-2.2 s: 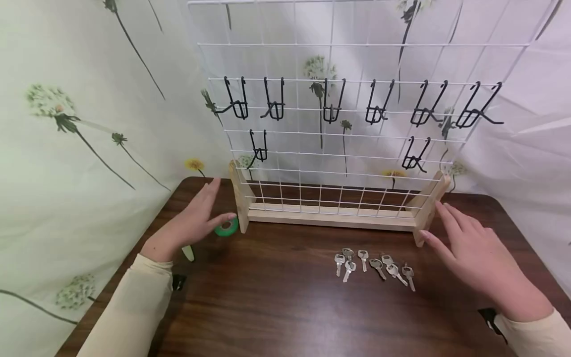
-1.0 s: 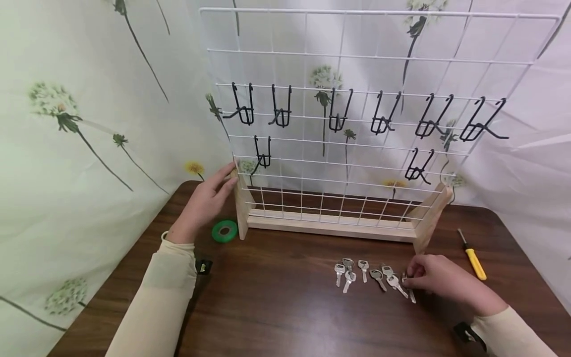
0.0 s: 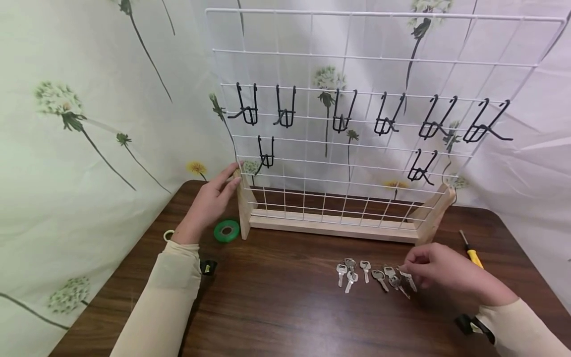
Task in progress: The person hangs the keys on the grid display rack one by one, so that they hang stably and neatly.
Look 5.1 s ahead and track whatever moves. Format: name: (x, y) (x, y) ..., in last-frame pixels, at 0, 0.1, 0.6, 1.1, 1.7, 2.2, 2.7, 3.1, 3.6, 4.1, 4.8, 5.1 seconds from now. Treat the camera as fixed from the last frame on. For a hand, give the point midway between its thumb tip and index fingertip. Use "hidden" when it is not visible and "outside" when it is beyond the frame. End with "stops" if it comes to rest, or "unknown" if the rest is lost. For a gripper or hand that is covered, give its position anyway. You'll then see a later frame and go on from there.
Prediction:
metal key on a ring: (408, 279) (401, 271) (339, 250) (254, 186) (222, 137) (230, 141) (238, 133) (248, 129) stops
right hand: (391, 272) (383, 263) (323, 240) (250, 178) (216, 133) (226, 134) (231, 128) (249, 132) (329, 200) (382, 267) (384, 281) (384, 281)

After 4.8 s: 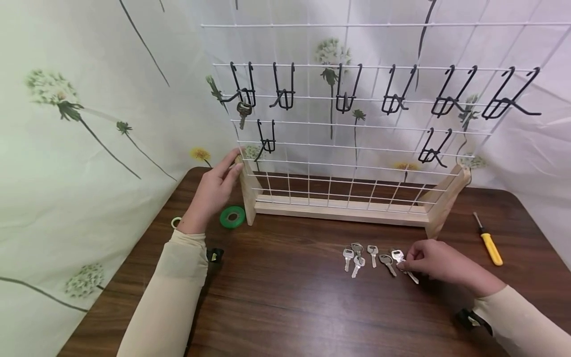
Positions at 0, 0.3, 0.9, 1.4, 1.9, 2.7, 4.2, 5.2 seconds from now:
metal key on a ring: (408, 271) (404, 271) (367, 241) (294, 192) (267, 181) (269, 166) (268, 153) (268, 153)
right hand: (392, 268) (392, 269) (345, 232) (271, 183) (245, 168) (253, 158) (385, 254) (376, 241)

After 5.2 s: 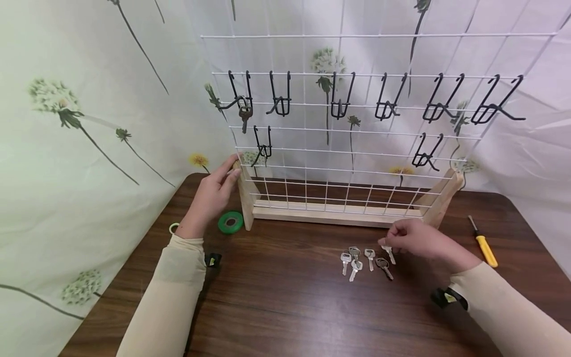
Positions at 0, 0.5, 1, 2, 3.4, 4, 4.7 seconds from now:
metal key on a ring: (388, 251) (343, 211) (290, 169) (271, 134) (277, 122) stops
right hand: (373, 244) (327, 205) (270, 158) (256, 124) (365, 239) (371, 262) (370, 262)

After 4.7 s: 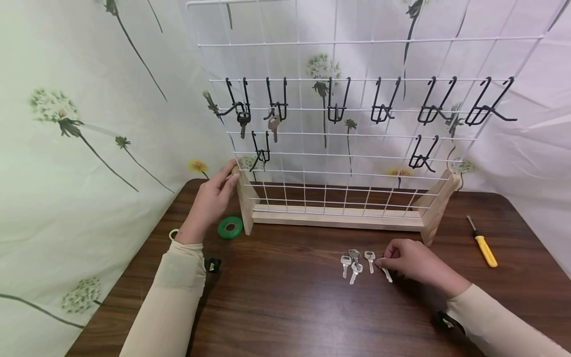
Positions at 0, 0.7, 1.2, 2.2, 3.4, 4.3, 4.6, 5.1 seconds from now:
metal key on a ring: (385, 269) (383, 267) (380, 258) (344, 178) (328, 135) (335, 127) stops
right hand: (369, 264) (366, 261) (364, 249) (328, 169) (315, 129) (337, 187) (354, 233) (358, 256)

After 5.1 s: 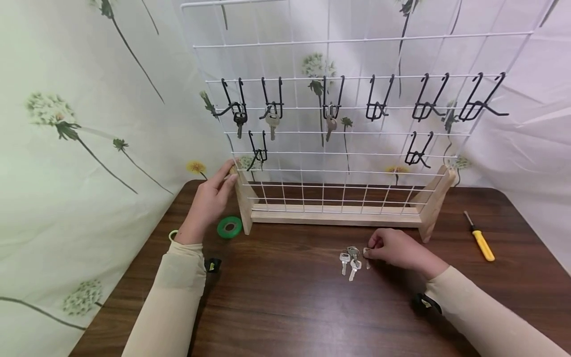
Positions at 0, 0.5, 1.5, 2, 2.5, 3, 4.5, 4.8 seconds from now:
metal key on a ring: (367, 257) (364, 260) (362, 261) (359, 230) (373, 170) (383, 133) (375, 126) (375, 126)
right hand: (356, 254) (355, 257) (354, 257) (349, 224) (368, 163) (384, 121) (362, 151) (354, 184)

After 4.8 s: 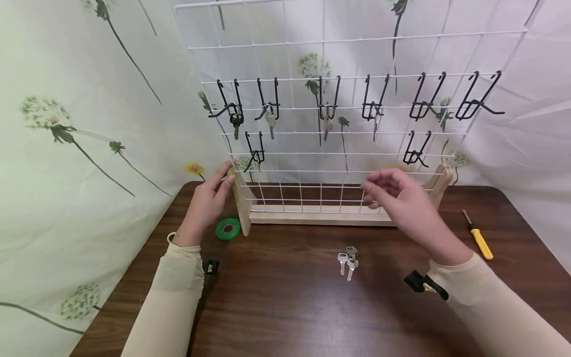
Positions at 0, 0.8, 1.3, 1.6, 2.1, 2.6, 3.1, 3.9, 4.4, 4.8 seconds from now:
metal key on a ring: (352, 254) (351, 254) (351, 257) (350, 257) (351, 260) (343, 247) (357, 218) (420, 129) (411, 131) (410, 125)
right hand: (352, 184) (339, 251) (338, 254) (337, 258) (339, 251) (336, 238) (347, 205) (426, 121) (419, 118) (417, 120)

